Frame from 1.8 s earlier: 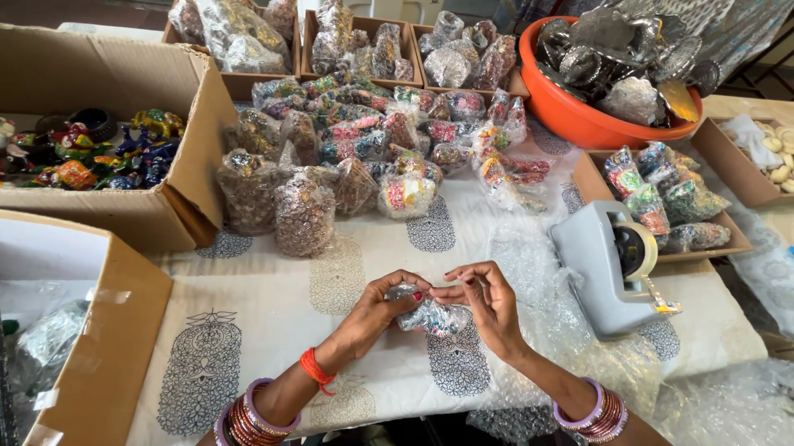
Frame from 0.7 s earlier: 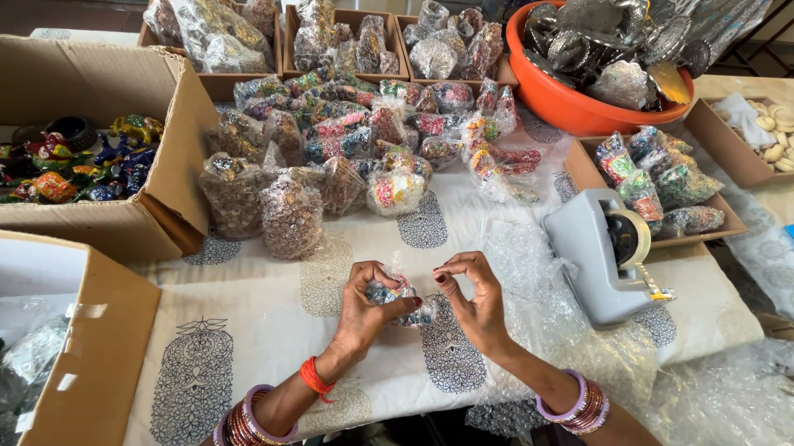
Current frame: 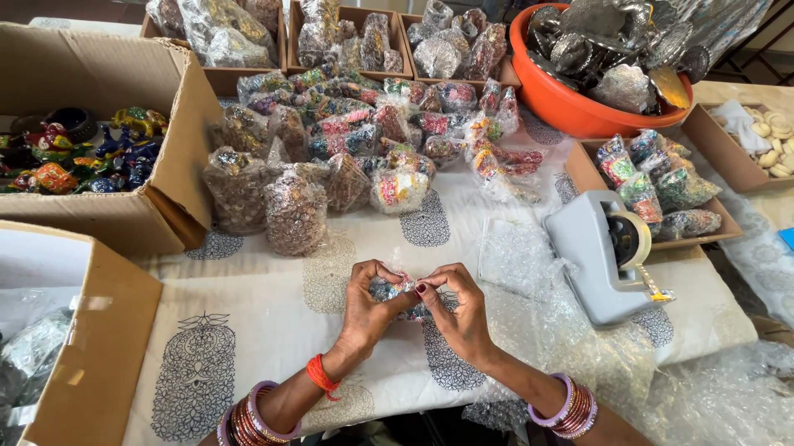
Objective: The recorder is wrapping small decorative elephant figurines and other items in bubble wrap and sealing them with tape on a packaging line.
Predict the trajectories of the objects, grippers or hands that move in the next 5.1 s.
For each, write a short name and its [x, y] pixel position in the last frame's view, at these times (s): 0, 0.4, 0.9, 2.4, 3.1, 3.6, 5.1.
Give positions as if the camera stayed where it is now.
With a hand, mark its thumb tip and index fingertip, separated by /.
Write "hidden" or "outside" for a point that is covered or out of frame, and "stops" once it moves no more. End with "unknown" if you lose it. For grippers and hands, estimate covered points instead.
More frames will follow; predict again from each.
small painted figurine in bubble wrap: [402, 297] [401, 297] [404, 298] [394, 287] [412, 281] [420, 284] [429, 294]
left hand: [417, 294]/[397, 285] [417, 293]/[396, 285] [416, 295]/[399, 284] [399, 277]/[390, 269] [429, 307]/[387, 222] [398, 268]/[404, 247] [422, 310]/[418, 255]
right hand: [422, 289]/[423, 286] [424, 288]/[420, 287] [429, 271]/[427, 271] [430, 305]/[420, 286] [435, 293]/[427, 263] [437, 291]/[428, 275] [438, 266]/[431, 242]

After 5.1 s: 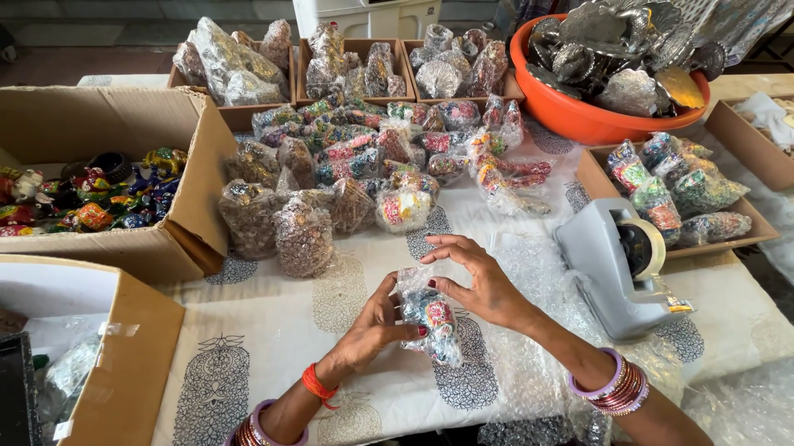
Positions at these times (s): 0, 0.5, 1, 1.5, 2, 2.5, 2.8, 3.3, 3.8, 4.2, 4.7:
small painted figurine in bubble wrap: [428, 315] [429, 316] [425, 312] [416, 302] [414, 299] [412, 298] [410, 303] [408, 301] [408, 301] [408, 300] [414, 296]
left hand: [420, 331]/[416, 276] [423, 332]/[415, 274] [422, 329]/[414, 272] [412, 313]/[405, 271] [415, 319]/[390, 261] [413, 318]/[382, 266] [417, 322]/[410, 292] [418, 321]/[409, 282] stops
right hand: [434, 286]/[426, 263] [427, 270]/[422, 260] [419, 276]/[416, 265] [421, 282]/[410, 263] [423, 300]/[420, 288] [422, 301]/[421, 288] [422, 302]/[422, 290] [425, 299]/[426, 293] [423, 302]/[421, 285] [425, 306]/[419, 294] [446, 298]/[440, 291]

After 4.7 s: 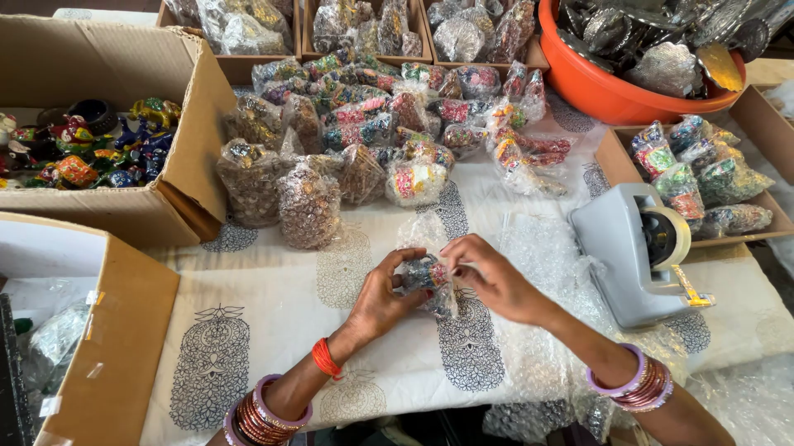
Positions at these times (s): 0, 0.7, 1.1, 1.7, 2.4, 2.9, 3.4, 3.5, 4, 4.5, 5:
left hand: [428, 297]/[421, 253] [423, 289]/[422, 250] [423, 288]/[403, 238] [423, 280]/[380, 219] [422, 281]/[412, 249] [420, 278]/[419, 253] [418, 276]/[409, 253] [418, 275]/[402, 244] [422, 278]/[418, 248] [428, 296]/[428, 256] [430, 292]/[432, 261]
right hand: [458, 276]/[452, 269] [431, 287]/[472, 201] [430, 287]/[456, 196] [426, 281]/[461, 202] [428, 280]/[461, 205] [428, 277]/[446, 208] [429, 280]/[431, 227] [430, 281]/[430, 237] [435, 276]/[438, 253] [442, 267]/[454, 225] [444, 274]/[463, 229]

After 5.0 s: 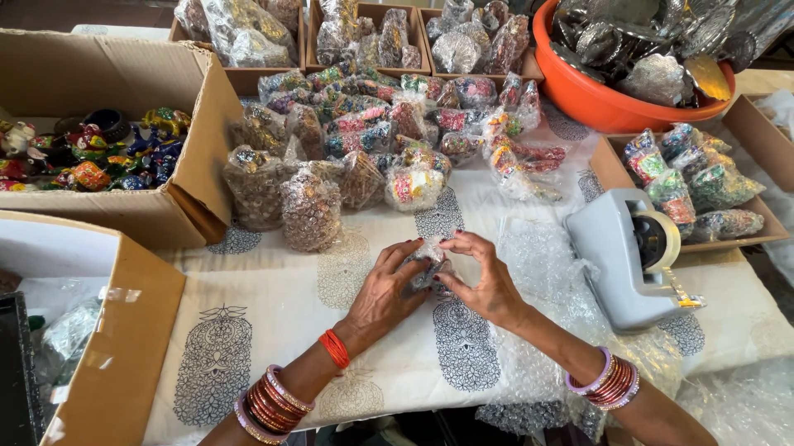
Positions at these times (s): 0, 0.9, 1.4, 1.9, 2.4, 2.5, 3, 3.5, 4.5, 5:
small painted figurine in bubble wrap: [429, 265] [438, 274] [441, 273] [439, 274] [436, 277] [439, 277] [442, 283] stops
left hand: [427, 295]/[428, 266] [426, 299]/[430, 254] [428, 300]/[432, 263] [427, 302]/[430, 264] [427, 303]/[432, 263] [427, 304]/[432, 264] [432, 310]/[438, 269] [438, 306]/[440, 267] [433, 305]/[438, 263] [431, 308]/[439, 264]
right hand: [440, 277]/[458, 234] [457, 257]/[471, 228] [458, 248]/[477, 219] [476, 250]/[490, 220] [442, 275]/[435, 245] [444, 265]/[441, 238] [465, 274]/[485, 245] [468, 283]/[471, 275] [493, 274]/[510, 235] [494, 279]/[505, 237]

